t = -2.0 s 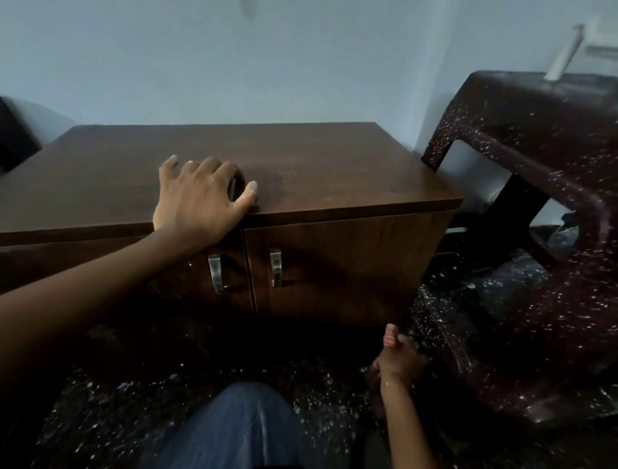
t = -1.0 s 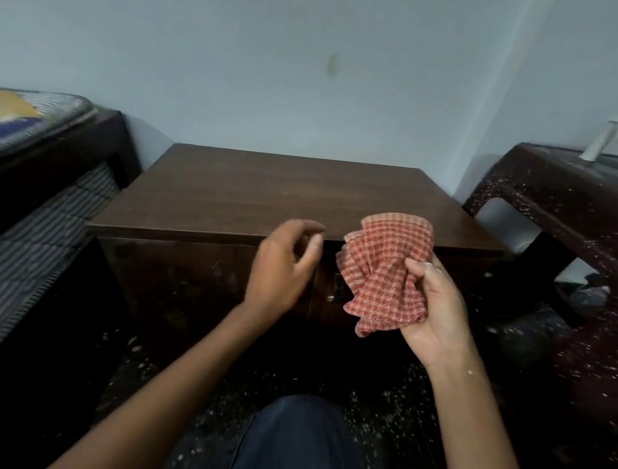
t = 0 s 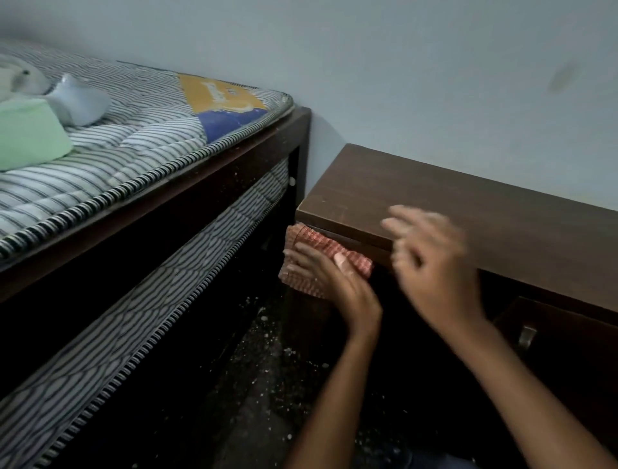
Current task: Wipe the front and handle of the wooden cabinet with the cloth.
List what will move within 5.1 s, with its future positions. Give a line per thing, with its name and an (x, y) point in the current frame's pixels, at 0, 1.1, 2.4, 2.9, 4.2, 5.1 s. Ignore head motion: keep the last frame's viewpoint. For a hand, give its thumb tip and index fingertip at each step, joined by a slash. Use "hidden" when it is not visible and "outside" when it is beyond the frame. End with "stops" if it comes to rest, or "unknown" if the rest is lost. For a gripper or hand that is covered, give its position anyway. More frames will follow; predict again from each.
red checked cloth: (317, 259) (324, 255) (307, 268) (315, 284) (303, 332) (330, 331)
left hand: (333, 255)/(294, 248) (334, 236)/(295, 233) (321, 244)/(287, 236) (323, 259)/(296, 268) (282, 313)/(306, 308) (300, 311)/(325, 310)
right hand: (398, 242)/(380, 224) (467, 241)/(450, 218) (461, 241)/(445, 218) stops

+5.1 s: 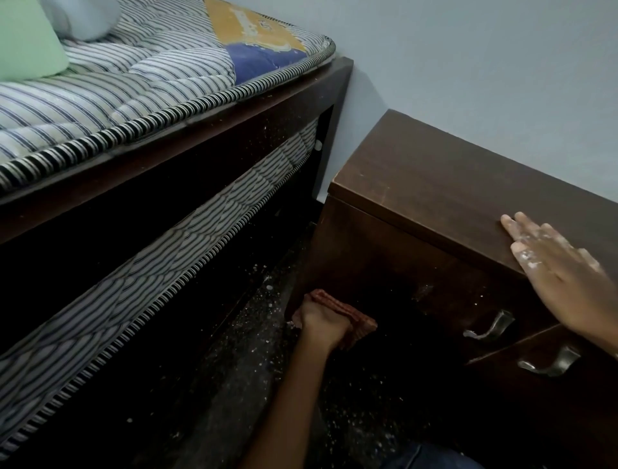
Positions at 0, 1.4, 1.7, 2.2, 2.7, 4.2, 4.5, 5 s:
red checked cloth: (340, 314) (408, 355) (416, 349) (407, 341) (362, 320) (454, 283) (458, 291) (439, 302)
left hand: (312, 289)/(337, 291) (368, 311)/(360, 329) (379, 301)/(374, 326) (331, 323)/(376, 339) (293, 304)/(306, 298) (348, 204)/(367, 189) stops
right hand: (521, 243)/(500, 212) (523, 245)/(502, 213) (540, 247)/(535, 207) (397, 374)/(386, 350) (357, 346)/(334, 323) (401, 282)/(457, 259) (410, 286)/(474, 272) (393, 297)/(450, 284)

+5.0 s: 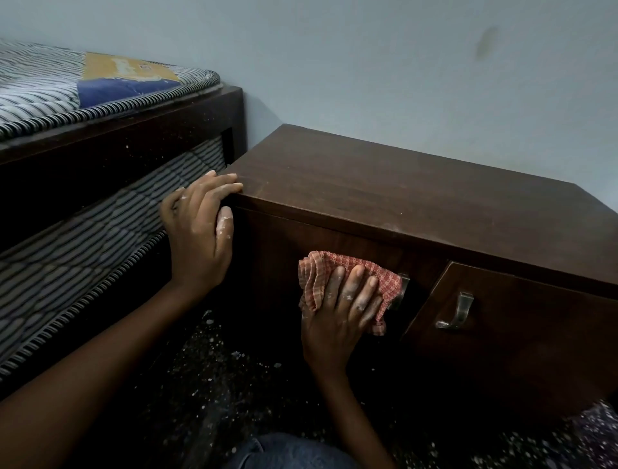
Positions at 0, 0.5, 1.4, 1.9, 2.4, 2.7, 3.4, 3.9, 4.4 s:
red checked cloth: (348, 283) (338, 313) (346, 368) (417, 399) (445, 344) (416, 360) (363, 339) (372, 302) (382, 292)
left hand: (224, 203)/(239, 184) (222, 202)/(237, 183) (230, 208)/(236, 183) (233, 207)/(236, 185) (349, 276)/(362, 259) (396, 329)/(394, 331) (367, 311)/(358, 294) (382, 294)/(371, 269) (385, 293)/(373, 278)
right hand: (309, 291)/(349, 262) (318, 333)/(334, 292) (332, 391)/(320, 370) (374, 425)/(380, 418) (457, 326)/(434, 311) (421, 351)/(410, 328) (380, 340)/(360, 309) (537, 279)/(517, 246) (498, 298)/(505, 250)

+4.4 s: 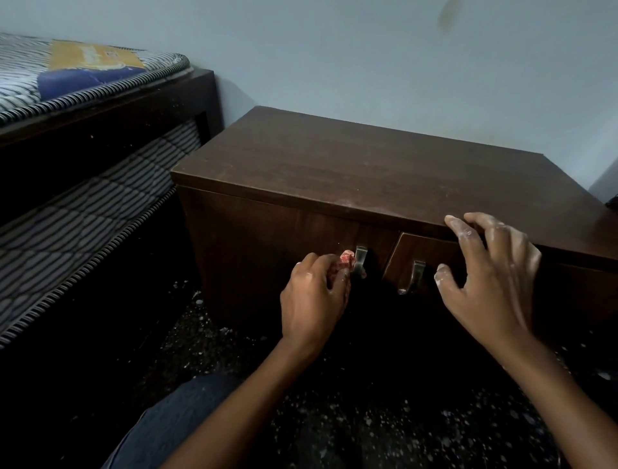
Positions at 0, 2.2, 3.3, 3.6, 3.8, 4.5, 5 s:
red checked cloth: (343, 264) (329, 288) (397, 370) (378, 355) (375, 344) (377, 342) (338, 339)
left hand: (345, 264)/(335, 252) (251, 261)/(273, 266) (263, 267)/(285, 270) (276, 268)/(297, 272) (274, 269)/(295, 272) (270, 270)/(284, 264) (233, 264)/(242, 254)
right hand: (443, 264)/(452, 220) (315, 296)/(339, 273) (371, 393)/(370, 382) (359, 373)/(345, 359) (364, 364)/(350, 348) (357, 357)/(345, 342) (335, 357)/(313, 331)

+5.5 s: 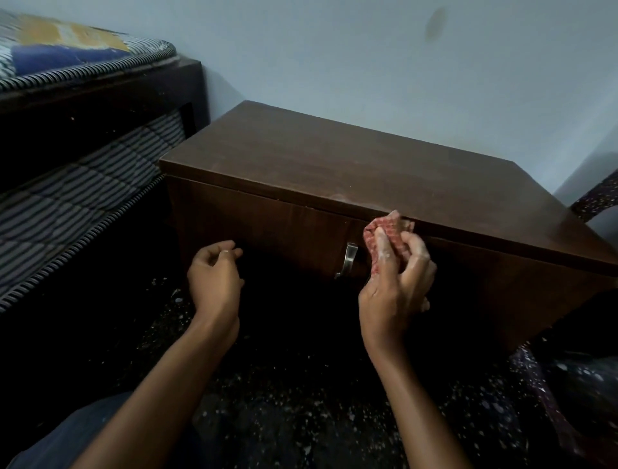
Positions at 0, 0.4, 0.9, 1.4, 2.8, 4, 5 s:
red checked cloth: (386, 242) (354, 317) (405, 361) (494, 377) (276, 199) (340, 197) (269, 160)
left hand: (225, 252)/(234, 239) (234, 254)/(249, 245) (243, 262)/(258, 252) (268, 265)/(283, 260) (147, 266)/(143, 250) (174, 271)/(170, 257) (233, 279)/(229, 263)
right hand: (387, 258)/(382, 230) (351, 333)/(340, 305) (393, 387)/(397, 379) (474, 403)/(470, 387) (265, 224)/(277, 188) (324, 160)/(319, 162) (239, 133)/(241, 136)

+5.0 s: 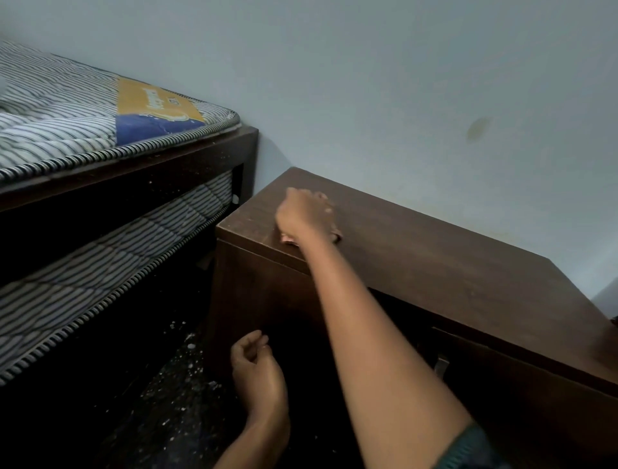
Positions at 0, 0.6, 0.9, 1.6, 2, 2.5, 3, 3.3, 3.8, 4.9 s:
red checked cloth: (311, 232) (306, 251) (416, 292) (412, 382) (381, 381) (367, 437) outside outside outside (522, 331)
left hand: (259, 347)/(258, 330) (267, 311)/(284, 301) (316, 311)/(337, 307) (315, 359)/(334, 362) (288, 361)/(308, 364) (261, 343)/(284, 344) (293, 373)/(305, 386) (294, 429)/(295, 445) (300, 426)/(299, 418) (461, 255)/(481, 281)
right hand: (289, 206)/(289, 206) (292, 271)/(282, 241) (405, 312)/(389, 277) (417, 354)/(425, 339) (377, 371)/(390, 359) unknown

